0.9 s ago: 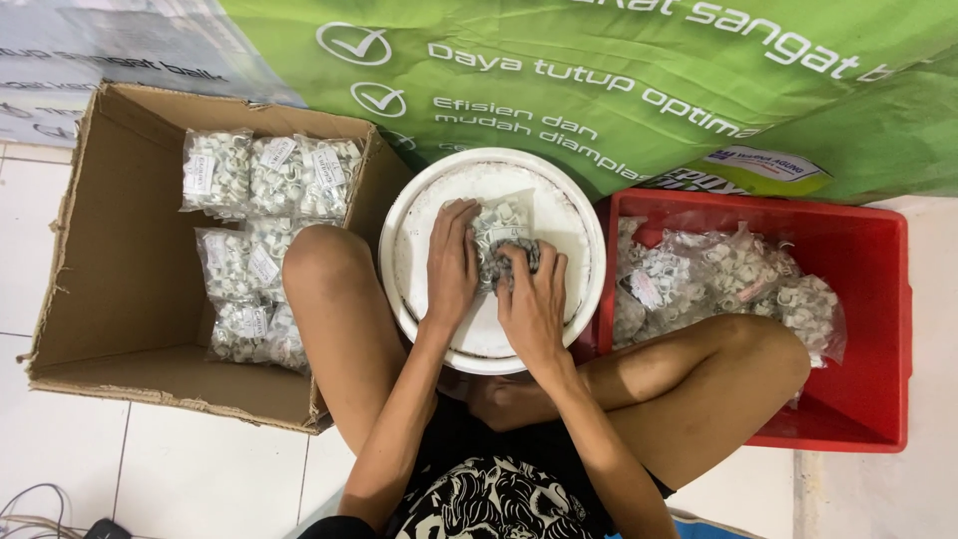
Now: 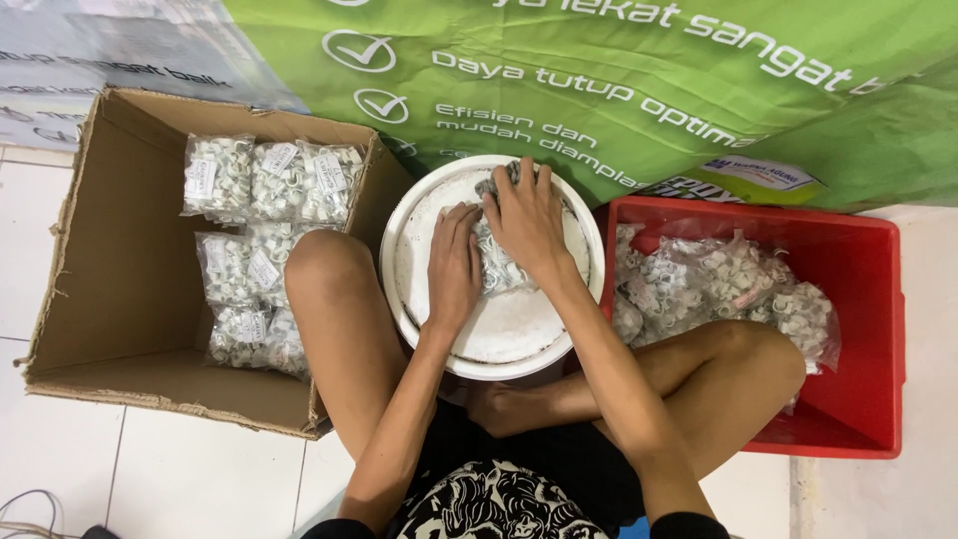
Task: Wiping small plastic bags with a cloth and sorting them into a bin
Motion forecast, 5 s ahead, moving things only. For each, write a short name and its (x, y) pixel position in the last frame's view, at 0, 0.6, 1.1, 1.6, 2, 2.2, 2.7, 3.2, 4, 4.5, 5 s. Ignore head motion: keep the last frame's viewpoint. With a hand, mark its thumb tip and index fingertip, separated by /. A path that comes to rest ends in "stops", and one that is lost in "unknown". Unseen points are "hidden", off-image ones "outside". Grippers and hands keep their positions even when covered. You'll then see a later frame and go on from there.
crumpled grey cloth: (506, 178) (503, 219) (515, 265) (514, 308) (515, 287) (513, 271) (513, 200) (509, 182) (516, 240) (510, 251) (512, 264)
right hand: (488, 197)/(499, 182) (497, 234)/(498, 220) (505, 283)/(505, 264) (510, 335)/(504, 313) (506, 308)/(505, 287) (504, 292)/(501, 272) (504, 213)/(506, 198) (500, 197)/(506, 185) (506, 262)/(503, 240) (505, 283)/(499, 231) (503, 281)/(502, 256)

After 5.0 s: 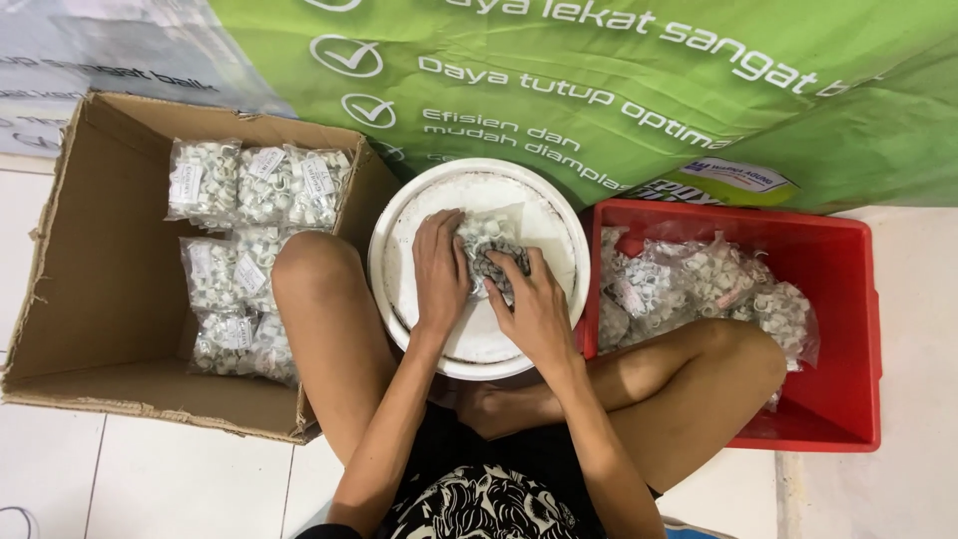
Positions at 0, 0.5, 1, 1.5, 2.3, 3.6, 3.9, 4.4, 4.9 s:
crumpled grey cloth: (498, 266) (503, 300) (506, 312) (496, 226) (491, 212) (501, 304) (501, 315) (495, 261) (487, 216)
right hand: (490, 283)/(488, 258) (496, 326)/(489, 305) (489, 334)/(492, 301) (485, 238)/(488, 225) (470, 244)/(480, 211) (509, 335)/(496, 312) (510, 345)/(494, 320) (488, 268)/(489, 256) (483, 213)/(490, 199)

